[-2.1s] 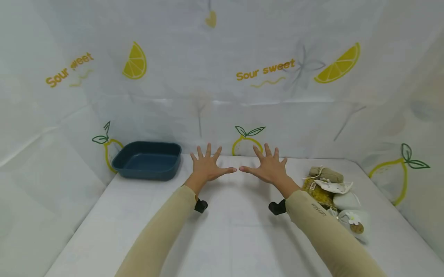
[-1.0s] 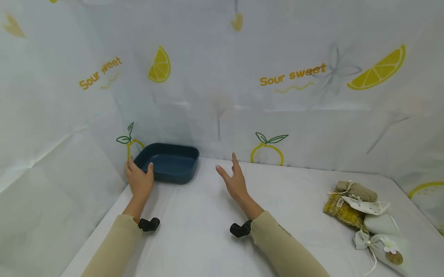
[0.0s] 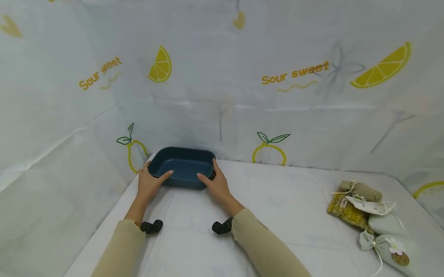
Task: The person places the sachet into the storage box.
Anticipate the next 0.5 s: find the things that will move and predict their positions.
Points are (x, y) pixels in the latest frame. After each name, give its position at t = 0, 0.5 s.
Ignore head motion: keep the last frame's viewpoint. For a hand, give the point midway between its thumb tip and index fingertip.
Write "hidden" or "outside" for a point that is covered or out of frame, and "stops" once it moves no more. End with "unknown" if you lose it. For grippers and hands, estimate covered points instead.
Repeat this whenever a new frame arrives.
dark blue storage box: (182, 168) (202, 171)
left hand: (164, 166) (183, 168)
right hand: (211, 166) (233, 169)

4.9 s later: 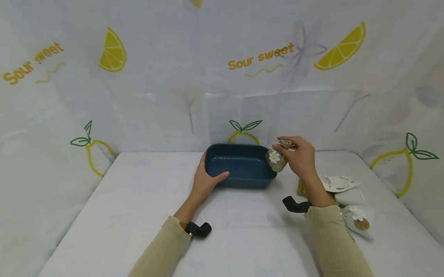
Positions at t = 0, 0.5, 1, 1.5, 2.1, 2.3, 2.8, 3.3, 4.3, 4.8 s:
brown burlap sachet: (279, 158) (257, 158) (256, 164) (263, 163) stops
flat white printed sachet: (339, 183) (339, 183) (339, 183) (339, 183) (339, 183) (339, 183) (339, 183) (339, 183) (339, 179) (335, 168)
right hand: (282, 142) (259, 146) (256, 154) (280, 149) (330, 158) (332, 161) (333, 169) (334, 173) (338, 172) (332, 163)

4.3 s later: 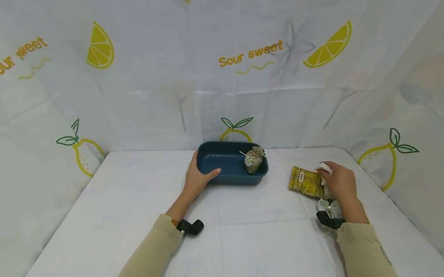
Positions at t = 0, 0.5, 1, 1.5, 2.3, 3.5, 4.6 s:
flat white printed sachet: (325, 172) (322, 162) (299, 158) (280, 156) (244, 165) (243, 170) (243, 170)
right hand: (327, 168) (321, 158) (298, 154) (285, 144) (245, 160) (267, 155) (301, 167)

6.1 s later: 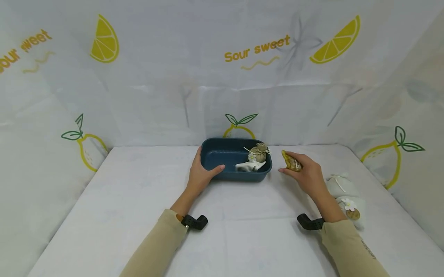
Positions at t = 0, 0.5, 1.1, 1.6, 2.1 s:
yellow sachet: (292, 162) (259, 143) (230, 149) (232, 160) (239, 158)
right hand: (289, 162) (255, 144) (228, 151) (227, 160) (239, 146)

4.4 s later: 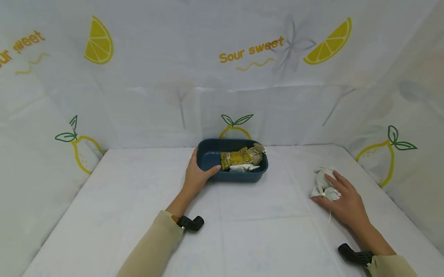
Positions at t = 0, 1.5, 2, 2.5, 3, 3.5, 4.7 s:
pale sachet with flower and round tag: (332, 195) (310, 158) (279, 144) (246, 141) (230, 155) (235, 156) (237, 155)
right hand: (328, 187) (306, 154) (274, 140) (243, 138) (229, 156) (245, 146) (314, 156)

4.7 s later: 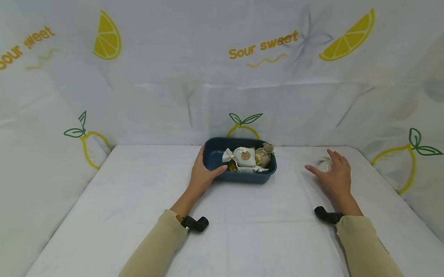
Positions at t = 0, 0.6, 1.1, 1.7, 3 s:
pale gray drawstring sachet: (325, 167) (325, 168) (320, 156) (278, 144) (220, 163)
right hand: (326, 158) (328, 164) (321, 152) (276, 139) (224, 157)

